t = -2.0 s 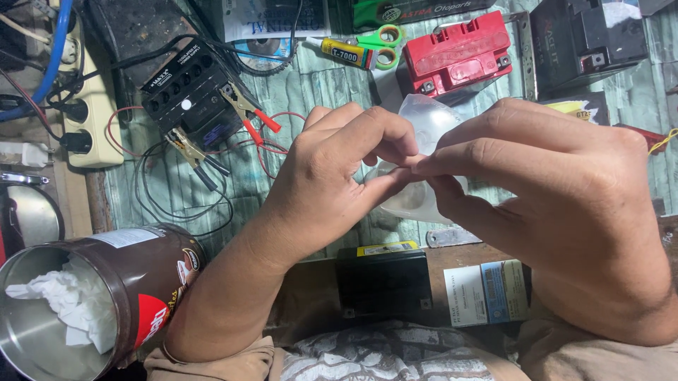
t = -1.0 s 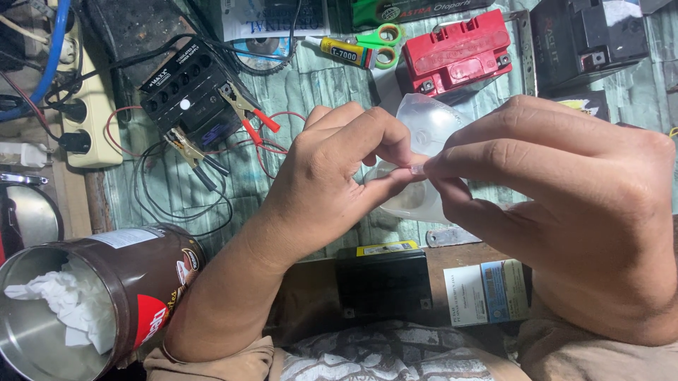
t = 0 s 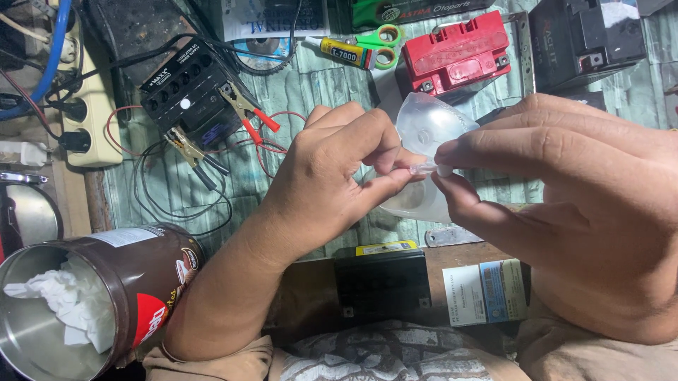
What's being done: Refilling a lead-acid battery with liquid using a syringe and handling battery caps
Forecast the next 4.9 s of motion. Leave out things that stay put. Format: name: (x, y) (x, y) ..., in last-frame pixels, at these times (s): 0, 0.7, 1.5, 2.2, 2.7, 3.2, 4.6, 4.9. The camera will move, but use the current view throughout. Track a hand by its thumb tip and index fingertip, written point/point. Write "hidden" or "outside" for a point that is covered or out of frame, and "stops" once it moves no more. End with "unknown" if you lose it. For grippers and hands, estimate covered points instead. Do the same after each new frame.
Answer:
thin syringe with white plunger and blue needle hub: (423, 168) (424, 168) (427, 169) (426, 170) (420, 157) (426, 166) (521, 309) (494, 320)
left hand: (413, 168)/(378, 168) (410, 169)/(373, 172) (410, 168)/(386, 175) (410, 170)/(401, 171) (422, 167)/(375, 171) (406, 171)/(363, 182) (365, 314)/(352, 283) (361, 343)/(361, 257)
right hand: (431, 167)/(452, 149) (444, 172)/(466, 148) (434, 172)/(452, 137) (440, 180)/(456, 134) (438, 173)/(451, 118) (417, 190)/(456, 152) (510, 286)/(603, 353) (496, 311)/(534, 342)

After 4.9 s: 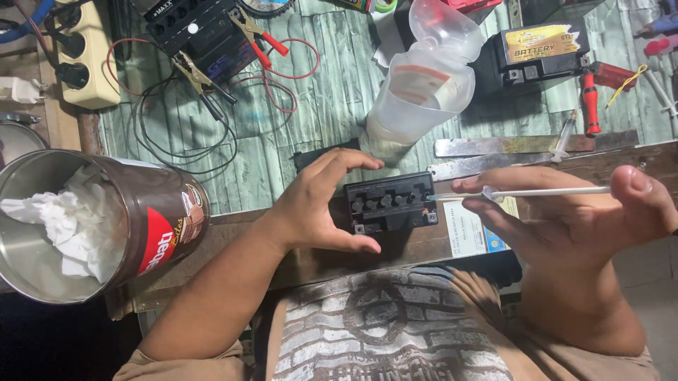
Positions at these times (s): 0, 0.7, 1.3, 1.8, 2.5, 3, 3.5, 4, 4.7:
thin syringe with white plunger and blue needle hub: (506, 194) (480, 199) (477, 198) (468, 199) (462, 198) stops
right hand: (505, 196)/(547, 190) (569, 197)/(467, 187) (468, 214)/(550, 201) (449, 209)/(537, 198) (447, 210)/(526, 199) (449, 203)/(518, 189) (449, 204)/(513, 190) (449, 203)/(503, 185) (452, 203)/(502, 186)

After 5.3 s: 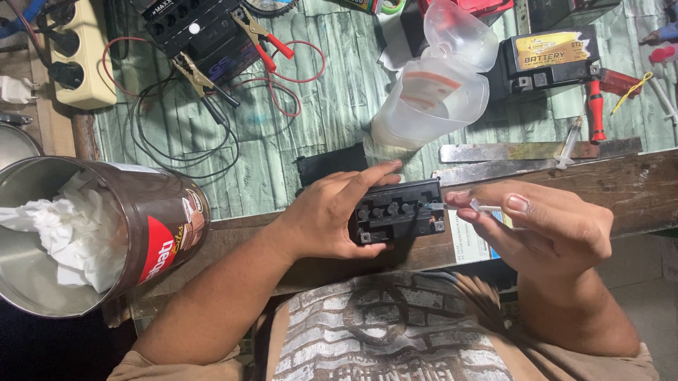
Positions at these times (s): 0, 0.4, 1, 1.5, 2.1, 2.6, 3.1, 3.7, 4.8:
thin syringe with white plunger and blue needle hub: (470, 206) (470, 207) (469, 206) (467, 207) (465, 207) (509, 213) (620, 93) (474, 48) (458, 47)
left hand: (385, 249)/(393, 165) (385, 249)/(393, 165) (386, 248)/(394, 165) (386, 248)/(394, 166) (385, 248)/(395, 167) (382, 273)/(391, 160) (387, 211)/(342, 105) (479, 69)/outside (466, 67)/outside
right hand: (467, 211)/(514, 201) (468, 211)/(509, 201) (469, 212)/(502, 203) (467, 214)/(495, 204) (466, 216)/(489, 204) (512, 221)/(545, 209) outside/(642, 61) (470, 45)/(477, 43) (479, 52)/(467, 49)

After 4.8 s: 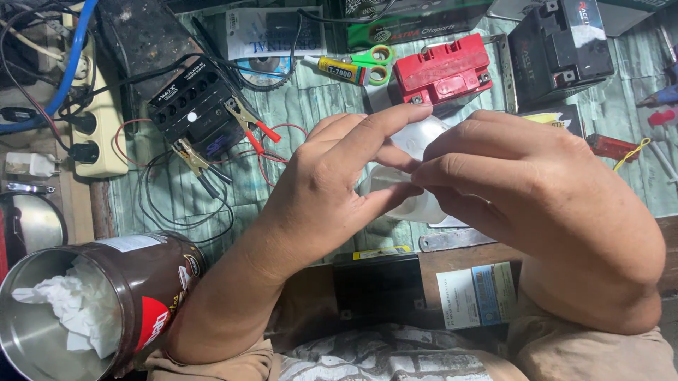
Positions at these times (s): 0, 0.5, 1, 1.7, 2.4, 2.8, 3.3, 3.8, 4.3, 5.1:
left hand: (425, 186)/(425, 115) (412, 188)/(427, 137) (423, 188)/(417, 157) (420, 184)/(413, 163) (417, 179)/(410, 168) (411, 181)/(410, 167) (408, 179)/(407, 169) stops
right hand: (432, 180)/(420, 179) (415, 186)/(478, 196) (424, 181)/(437, 185) (427, 179)/(442, 189) (431, 188)/(453, 192) (431, 185)/(453, 195) (431, 190)/(452, 191) (428, 187)/(448, 185) (431, 188)/(447, 183) (443, 191)/(447, 183)

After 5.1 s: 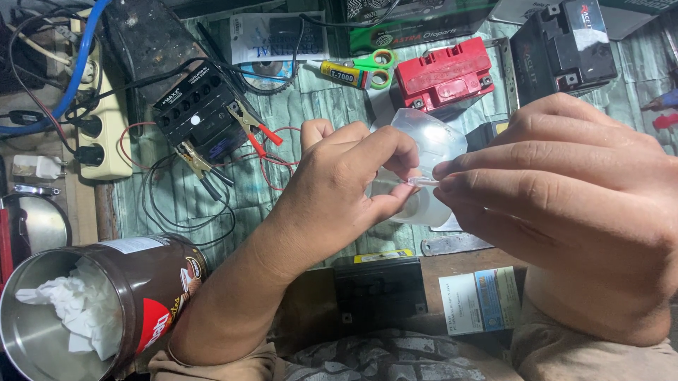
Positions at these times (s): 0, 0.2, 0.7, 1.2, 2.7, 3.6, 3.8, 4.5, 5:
thin syringe with white plunger and blue needle hub: (421, 181) (421, 182) (421, 182) (422, 181) (607, 277) (516, 291) (494, 309) (476, 299) (470, 298)
left hand: (409, 183)/(405, 173) (410, 184)/(407, 172) (412, 186)/(405, 172) (409, 184)/(405, 172) (373, 300)/(330, 255) (316, 257)/(336, 252) (319, 259)/(337, 257) stops
right hand: (442, 192)/(446, 185) (439, 192)/(448, 184) (440, 194)/(450, 179) (441, 192)/(457, 184) (543, 239)/(565, 263) (471, 282)/(516, 287) (463, 293)/(575, 346) (557, 303)/(474, 287) (546, 332)/(453, 278)

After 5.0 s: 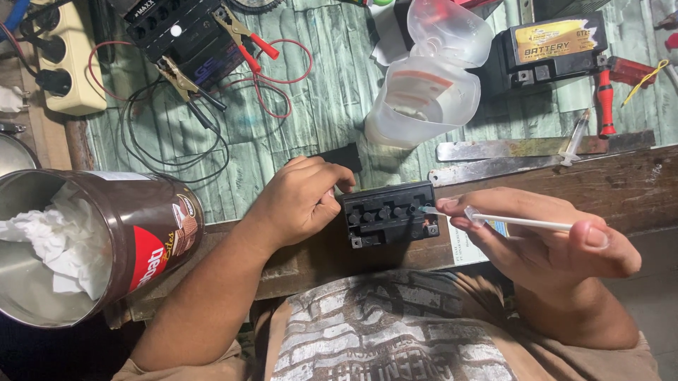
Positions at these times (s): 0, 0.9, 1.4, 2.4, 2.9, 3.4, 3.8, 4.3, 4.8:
thin syringe with white plunger and blue needle hub: (487, 217) (479, 218) (472, 218) (464, 218) (460, 216) stops
right hand: (571, 237)/(467, 202) (453, 227)/(560, 247) (452, 228)/(544, 238) (452, 223)/(525, 231) (453, 220)/(515, 224) (454, 220)/(503, 219) (453, 220)/(494, 219) stops

